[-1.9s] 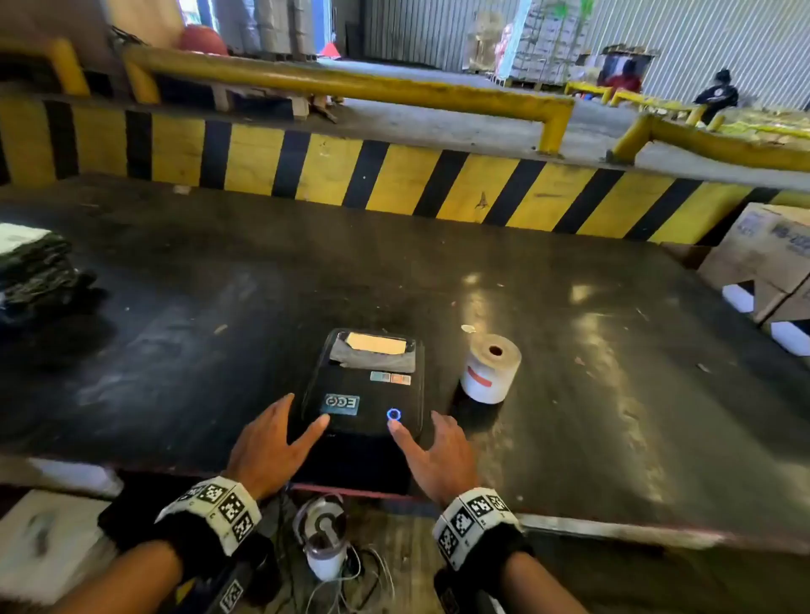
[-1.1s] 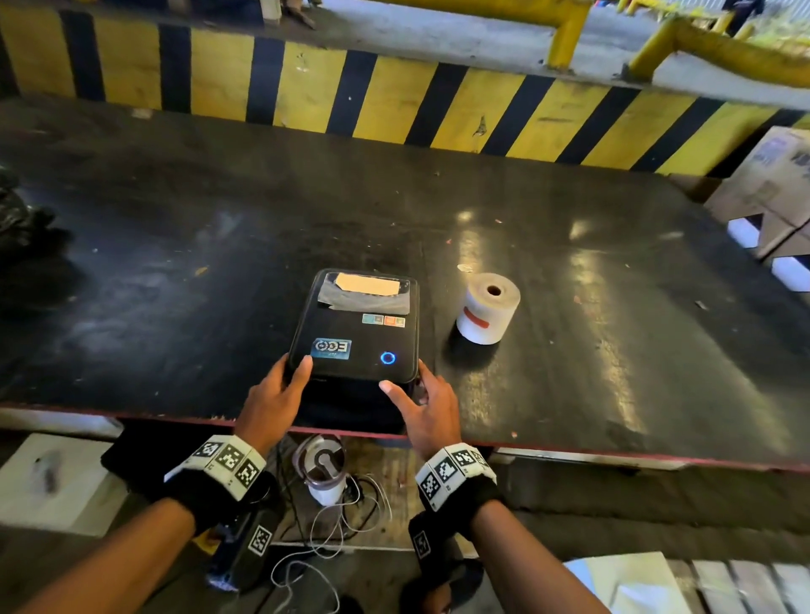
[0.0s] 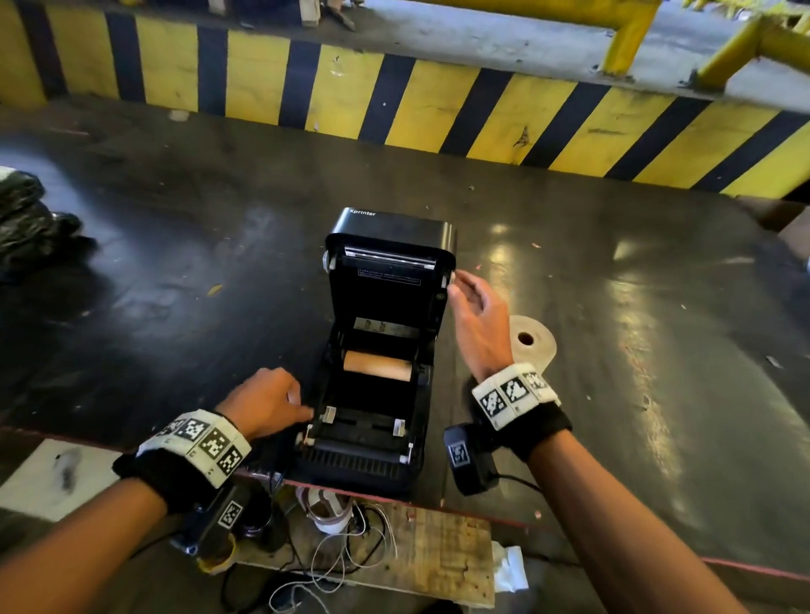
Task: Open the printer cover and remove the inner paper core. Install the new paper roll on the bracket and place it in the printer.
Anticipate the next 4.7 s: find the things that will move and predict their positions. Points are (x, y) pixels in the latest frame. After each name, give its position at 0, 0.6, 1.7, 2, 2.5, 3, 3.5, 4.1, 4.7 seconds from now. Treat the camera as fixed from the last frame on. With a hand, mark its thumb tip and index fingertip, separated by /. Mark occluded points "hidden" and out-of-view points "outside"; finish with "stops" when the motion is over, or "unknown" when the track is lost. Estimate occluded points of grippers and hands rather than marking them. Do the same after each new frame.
white label paper roll: (532, 347) (532, 347) (532, 347) (532, 347) (532, 347) (520, 353) (525, 338) (542, 330) (567, 352)
brown cardboard core: (377, 366) (378, 362) (583, 441) (566, 440) (512, 429) (509, 435) stops
black roll spindle: (414, 372) (413, 368) (624, 439) (605, 437) (560, 459) stops
black spindle end guide: (339, 360) (344, 349) (517, 415) hidden hidden hidden hidden hidden hidden
red tape strip: (503, 367) (503, 367) (503, 367) (503, 367) (503, 367) (506, 371) (525, 328) (561, 330) (620, 364)
left hand: (312, 410)/(297, 416) (341, 366)/(346, 348) (513, 426)/(505, 402) (561, 445)/(549, 428) (506, 441)/(496, 420) (499, 381)/(505, 369) (507, 330)/(501, 355) (542, 317)/(525, 323) (572, 333)/(549, 345)
right hand: (452, 286)/(454, 270) (414, 372)/(412, 364) (608, 428)/(626, 430) (588, 428)/(599, 432) (572, 437)/(590, 442) (533, 373)/(534, 342) (540, 330)/(544, 335) (578, 329)/(577, 304) (624, 360)/(619, 361)

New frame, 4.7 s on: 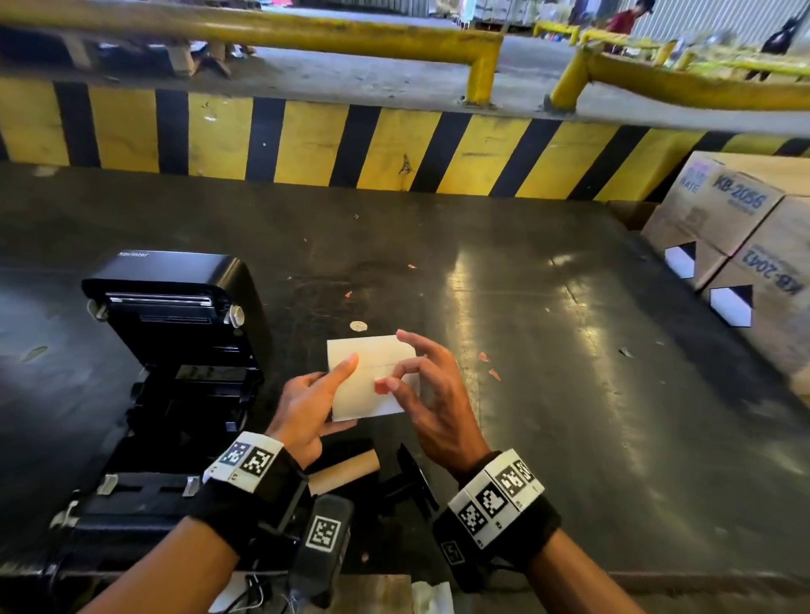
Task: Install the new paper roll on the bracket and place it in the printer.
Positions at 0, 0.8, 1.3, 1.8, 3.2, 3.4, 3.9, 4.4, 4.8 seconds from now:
white label paper roll: (371, 376) (361, 423) (319, 412) (329, 398) (427, 398) (425, 401) (407, 391) (351, 388) (289, 395)
black roll spindle: (399, 484) (399, 484) (390, 485) (426, 384) (379, 390) (378, 394) (360, 384) hidden hidden
black spindle end guide: hidden hidden hidden hidden (346, 450) (337, 448) (333, 402) (288, 381) (224, 397)
red tape strip: (383, 385) hidden hidden (470, 495) stops
left hand: (356, 356)/(353, 371) (344, 409)/(345, 418) (289, 407)/(290, 401) (299, 397)/(301, 385) (319, 462)/(323, 441) (321, 469)/(323, 438) (327, 429)/(330, 409) (295, 415)/(288, 377) (224, 436)/(219, 367)
right hand: (389, 380)/(390, 381) (455, 480)/(461, 460) (415, 460)/(429, 453) (459, 381)/(469, 383) (451, 375)/(442, 373) (449, 377)/(440, 376) (428, 367)/(419, 368) (368, 359)/(359, 367) (285, 364)/(297, 362)

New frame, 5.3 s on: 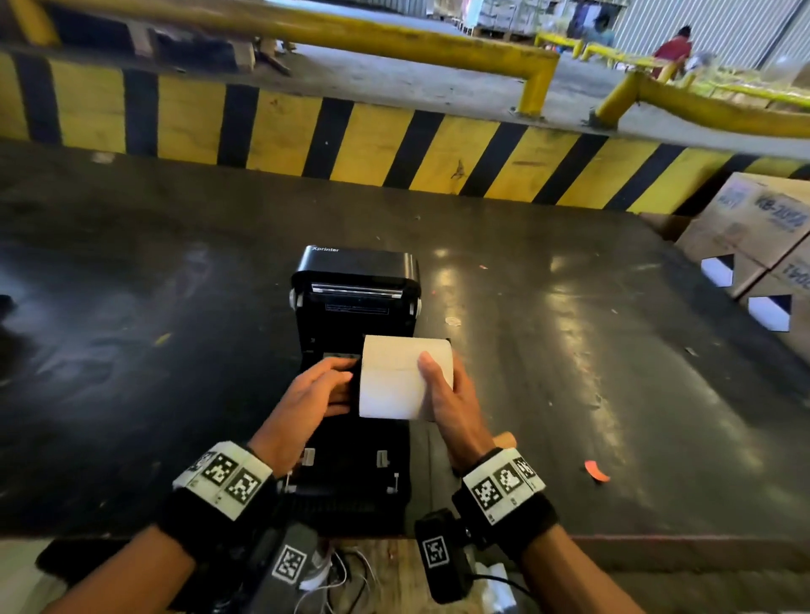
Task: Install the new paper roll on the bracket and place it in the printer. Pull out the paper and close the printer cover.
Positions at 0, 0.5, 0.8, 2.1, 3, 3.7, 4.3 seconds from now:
white label paper roll: (405, 377) (340, 374) (344, 384) (351, 400) stops
left hand: (348, 372)/(369, 361) (314, 362)/(325, 366) (320, 381)/(324, 373) (323, 411)/(314, 386) (327, 410)/(313, 394) (331, 397)/(313, 399) (323, 429)/(309, 422)
right hand: (420, 360)/(420, 352) (343, 357)/(371, 323) (353, 384)/(388, 345) (357, 409)/(389, 373) (365, 395)/(383, 390) (365, 390)/(378, 395) (371, 417)/(383, 446)

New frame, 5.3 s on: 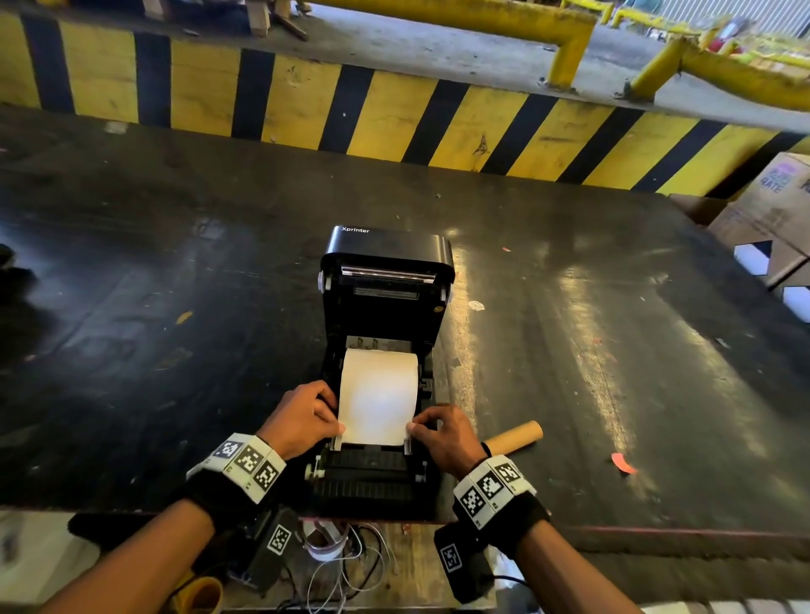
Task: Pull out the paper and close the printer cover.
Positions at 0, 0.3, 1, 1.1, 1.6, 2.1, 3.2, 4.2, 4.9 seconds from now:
white label paper roll: (378, 394) (379, 394) (378, 393) (378, 393) (378, 393) (378, 393) (375, 397) (380, 417) (379, 411)
left hand: (345, 430)/(338, 410) (344, 425)/(339, 411) (338, 427)/(335, 413) (339, 429)/(337, 413) (339, 427)/(337, 411) (339, 428)/(336, 409) (364, 498)/(357, 466) (341, 545)/(352, 535) (295, 474)/(313, 478)
right hand: (404, 423)/(409, 433) (402, 426)/(408, 435) (400, 429)/(404, 440) (402, 429)/(404, 439) (403, 424)/(405, 435) (406, 423)/(407, 432) (378, 506)/(382, 467) (399, 572)/(394, 576) (401, 559)/(387, 559)

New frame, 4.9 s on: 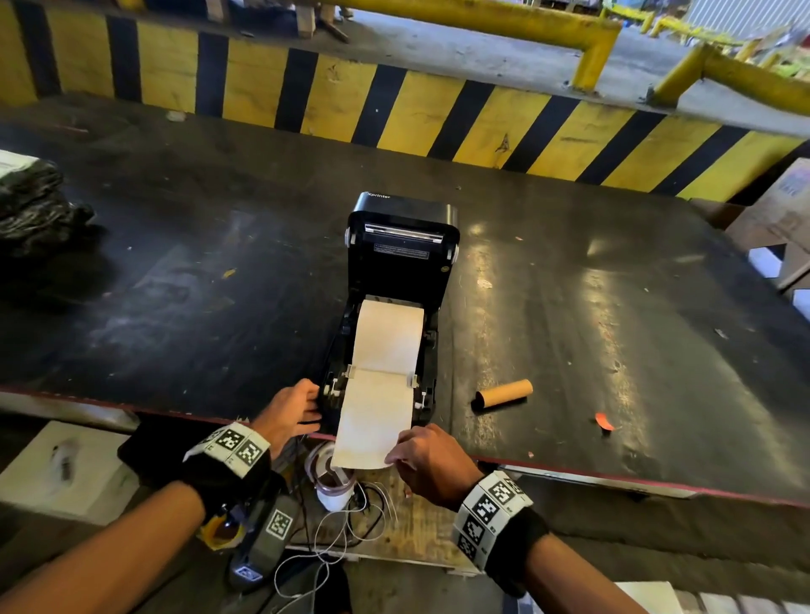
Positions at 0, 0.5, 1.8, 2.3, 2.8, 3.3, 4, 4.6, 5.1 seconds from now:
black label printer with hinged cover: (401, 248) (399, 246) (387, 340) stops
white label paper roll: (387, 342) (361, 384) (361, 384) (361, 384) (361, 384) (361, 384) (361, 384) (361, 384) hidden
left hand: (316, 387)/(330, 396) (316, 369)/(325, 399) (335, 352)/(319, 354) (333, 360)/(331, 386) (337, 360)/(331, 400) (330, 361)/(330, 398) stops
right hand: (397, 460)/(386, 462) (451, 205)/(451, 193) (419, 381)/(456, 343) (423, 380)/(444, 380) (427, 390)/(421, 399) (425, 383)/(420, 392) stops

